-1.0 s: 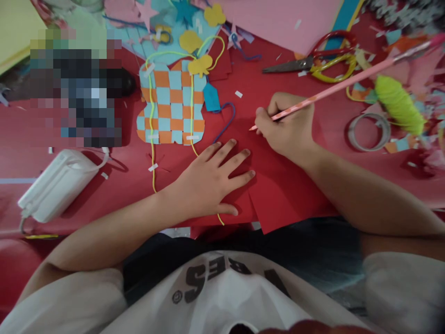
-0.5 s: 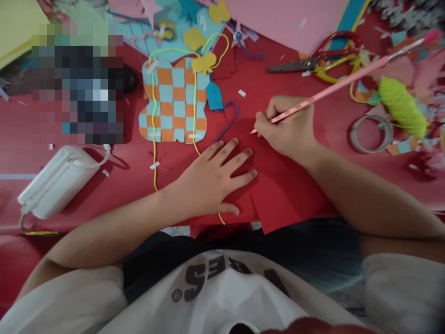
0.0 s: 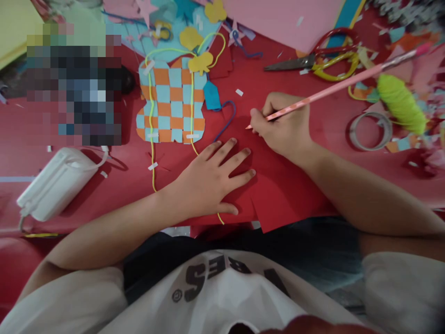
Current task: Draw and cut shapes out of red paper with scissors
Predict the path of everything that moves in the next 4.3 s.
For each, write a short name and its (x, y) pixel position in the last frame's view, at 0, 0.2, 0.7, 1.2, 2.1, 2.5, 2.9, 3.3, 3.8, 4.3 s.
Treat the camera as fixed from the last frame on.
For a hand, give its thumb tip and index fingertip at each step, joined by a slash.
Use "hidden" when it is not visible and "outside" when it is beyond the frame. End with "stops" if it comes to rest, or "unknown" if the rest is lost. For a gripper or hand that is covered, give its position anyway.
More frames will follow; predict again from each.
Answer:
pink pencil: (335, 88) (338, 87) (348, 108) (334, 144) stops
red paper sheet: (275, 172) (275, 172) (275, 172) (275, 172) (304, 250) outside (291, 228) (234, 200) (235, 162) (252, 115)
scissors with red and yellow handles: (315, 60) (315, 60) (315, 60) (315, 60) (315, 60) (315, 60) (315, 60) (323, 60) hidden (261, 251)
right hand: (246, 111)/(272, 124) (244, 111)/(273, 125) (331, 74)/(327, 64) (365, 119)/(352, 115) (343, 265)/(347, 254) outside outside/(414, 70) (345, 26)/(363, 57) unknown

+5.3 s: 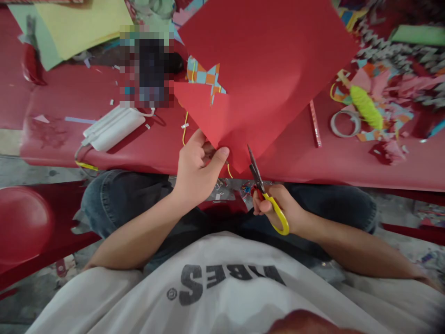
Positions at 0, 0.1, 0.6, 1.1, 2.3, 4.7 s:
red paper sheet: (264, 70) (262, 68) (267, 73) (279, 81) (249, 125) (243, 159)
scissors with red and yellow handles: (261, 186) (261, 186) (260, 186) (260, 185) (260, 186) (276, 211)
left hand: (227, 148)/(227, 133) (226, 148)/(227, 134) (227, 151)/(228, 140) (229, 154)/(230, 151) (247, 166)/(237, 158) (243, 191)/(232, 167)
right hand: (265, 209)/(262, 210) (265, 210)/(261, 211) (257, 212)/(259, 212) (259, 208)/(266, 214) (249, 207)/(262, 211) (283, 242)/(255, 222)

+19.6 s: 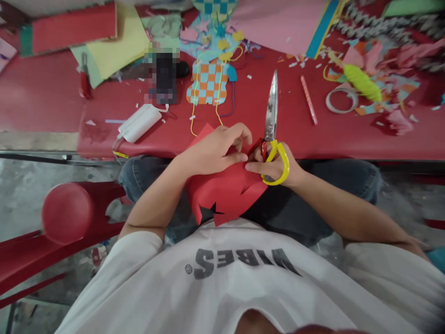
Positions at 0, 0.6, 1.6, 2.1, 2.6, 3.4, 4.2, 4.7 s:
red paper sheet: (222, 184) (257, 114) (236, 131) (212, 126) (195, 119) (193, 119) (203, 125) (206, 126)
scissors with red and yellow handles: (269, 142) (419, 61) (332, 137) (295, 157) (268, 172) (261, 172) stops
left hand: (246, 159)/(251, 148) (267, 179)/(259, 170) (229, 129)/(219, 129) (197, 116)/(191, 112) (171, 114)/(166, 91) (188, 115)/(184, 112) (196, 119)/(194, 110) (198, 120)/(191, 114)
right hand: (241, 170)/(263, 165) (297, 81)/(310, 106) (265, 134)/(285, 143) unknown

